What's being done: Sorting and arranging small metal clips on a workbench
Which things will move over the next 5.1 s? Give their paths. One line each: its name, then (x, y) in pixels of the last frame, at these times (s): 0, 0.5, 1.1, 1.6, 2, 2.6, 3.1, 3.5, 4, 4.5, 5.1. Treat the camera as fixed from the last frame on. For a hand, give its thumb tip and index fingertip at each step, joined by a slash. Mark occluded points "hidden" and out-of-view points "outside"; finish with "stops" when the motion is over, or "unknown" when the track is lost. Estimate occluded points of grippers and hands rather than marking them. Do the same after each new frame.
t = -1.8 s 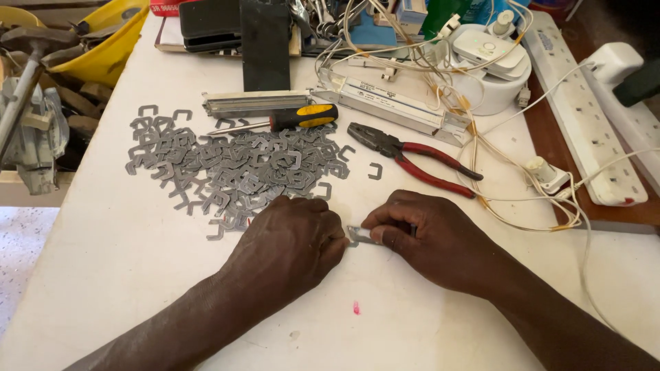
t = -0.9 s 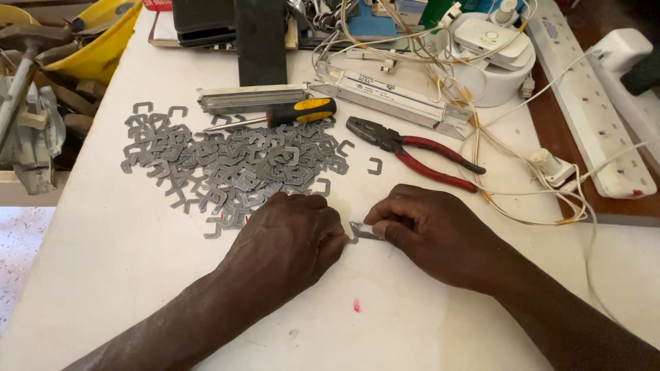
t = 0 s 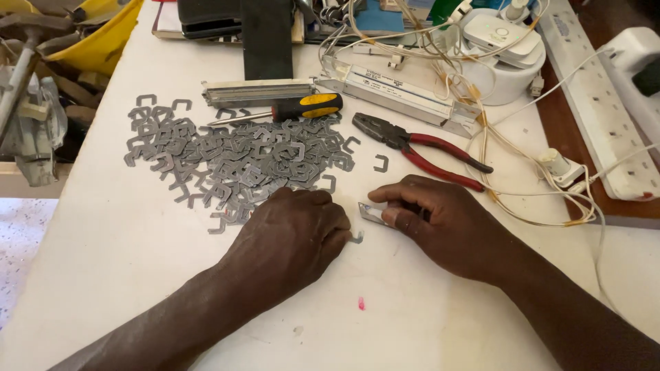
small utility knife blade: (371, 213) (379, 233) (351, 244) (349, 246) (351, 246) (353, 242) (369, 234) (369, 234) (356, 231) (354, 236) (356, 227)
grey U-shaped metal clip: (356, 238) (340, 236) (339, 243) stops
left hand: (345, 228)/(332, 242) (341, 241)/(334, 232) (337, 227)/(346, 236) (328, 229)/(339, 236) (334, 233)/(331, 233) (332, 232)/(329, 235) (333, 237)/(350, 230) (341, 239)/(329, 237) (327, 233)/(323, 239) (325, 234)/(317, 242) (323, 234)/(319, 243)
right hand: (384, 213)/(371, 202) (392, 226)/(378, 228) (367, 239)/(360, 240) (365, 241)/(352, 242) (365, 239)/(353, 240) (367, 236)/(355, 239) (384, 226)/(366, 219) (377, 238)/(372, 234) (368, 231)/(360, 228) (365, 235)/(357, 235) (365, 228)/(358, 224)

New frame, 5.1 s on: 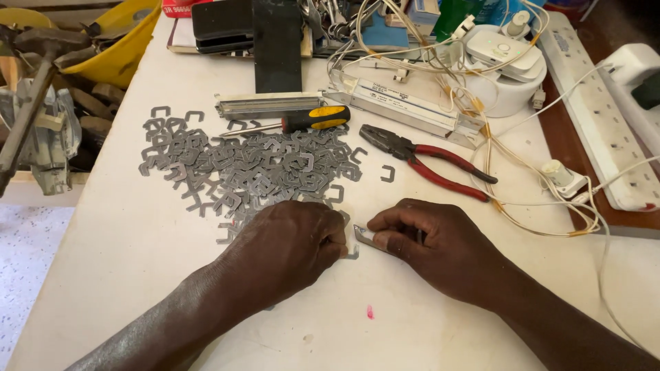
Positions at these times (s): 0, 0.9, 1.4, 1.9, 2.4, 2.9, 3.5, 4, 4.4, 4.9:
right hand: (375, 237)/(367, 234) (373, 243)/(363, 242) (373, 242)/(363, 239) (370, 245)/(362, 243) (371, 243)/(363, 243) (372, 239)/(362, 237) (374, 247)/(363, 243) (372, 245)/(362, 246) (371, 247)/(362, 247) (371, 242)/(365, 242)

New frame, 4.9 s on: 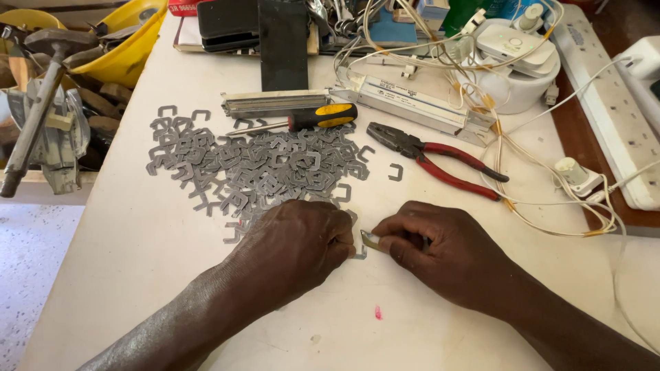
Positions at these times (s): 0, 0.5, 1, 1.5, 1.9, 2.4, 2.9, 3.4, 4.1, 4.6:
small utility knife blade: (371, 240) (371, 246) (373, 241) (372, 244) (371, 242) (373, 246) (375, 234) (390, 222) (382, 220) (376, 236)
left hand: (338, 243)/(334, 254) (342, 244)/(333, 254) (336, 242)/(331, 254) (337, 241)/(329, 252) (340, 241)/(330, 250) (343, 234)/(330, 245) (340, 237)/(329, 245) (331, 207)/(339, 226) (331, 221)/(331, 215) (341, 267)/(351, 267)
right hand: (379, 241)/(372, 240) (382, 247)/(375, 248) (383, 243)/(375, 243) (383, 245)/(375, 246) (381, 245)/(373, 235) (382, 252)/(381, 250) (386, 241)/(384, 240) (399, 231)/(399, 227) (397, 231)/(384, 215) (389, 242)/(379, 238)

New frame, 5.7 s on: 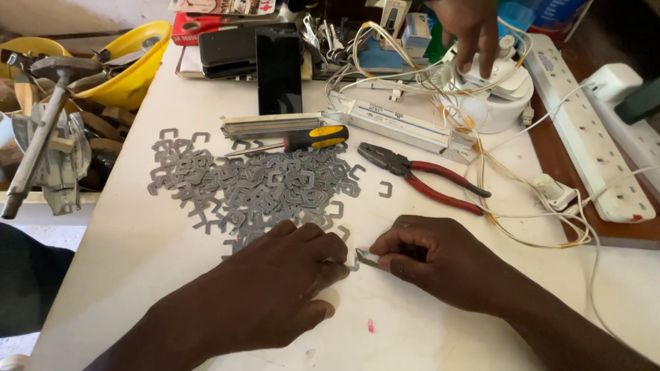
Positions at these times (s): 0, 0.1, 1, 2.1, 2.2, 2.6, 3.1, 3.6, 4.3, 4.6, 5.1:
small utility knife blade: (368, 258) (368, 257) (369, 255) (371, 251) (370, 252) (367, 253) (366, 255) (369, 251) (486, 133) (488, 116) (483, 130)
right hand: (378, 262)/(373, 261) (379, 261)/(373, 261) (381, 258)/(373, 253) (383, 254)/(377, 250) (382, 256)/(376, 251) (380, 256)/(373, 255) (378, 257)/(372, 255) (382, 253)/(378, 251) (507, 132)/(527, 94) (505, 115)/(522, 80) (498, 128)/(515, 97)

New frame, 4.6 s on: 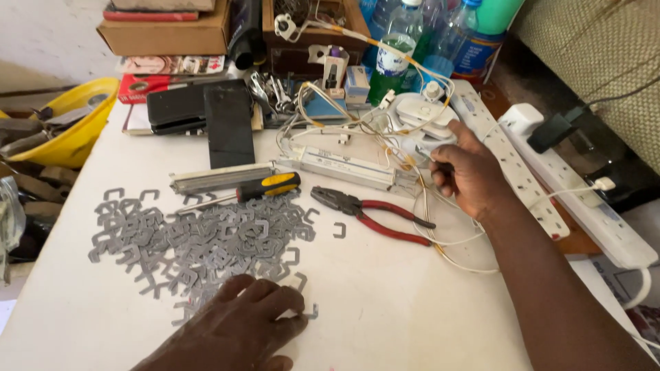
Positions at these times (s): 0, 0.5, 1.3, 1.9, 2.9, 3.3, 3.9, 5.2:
small utility knife blade: (425, 154) (422, 166) (359, 249) (323, 299) (324, 302) (326, 301) (326, 301) (322, 307)
left hand: (290, 363)/(304, 322) (285, 363)/(305, 322) (289, 364)/(305, 323) (287, 366)/(302, 325) (287, 368)/(299, 326) stops
right hand: (437, 154)/(449, 121) (433, 165)/(446, 135) (376, 255)/(364, 236) (332, 301)/(327, 295) (333, 302)/(327, 300) (336, 303)/(330, 299) (338, 301)/(330, 298) (332, 308)/(326, 309)

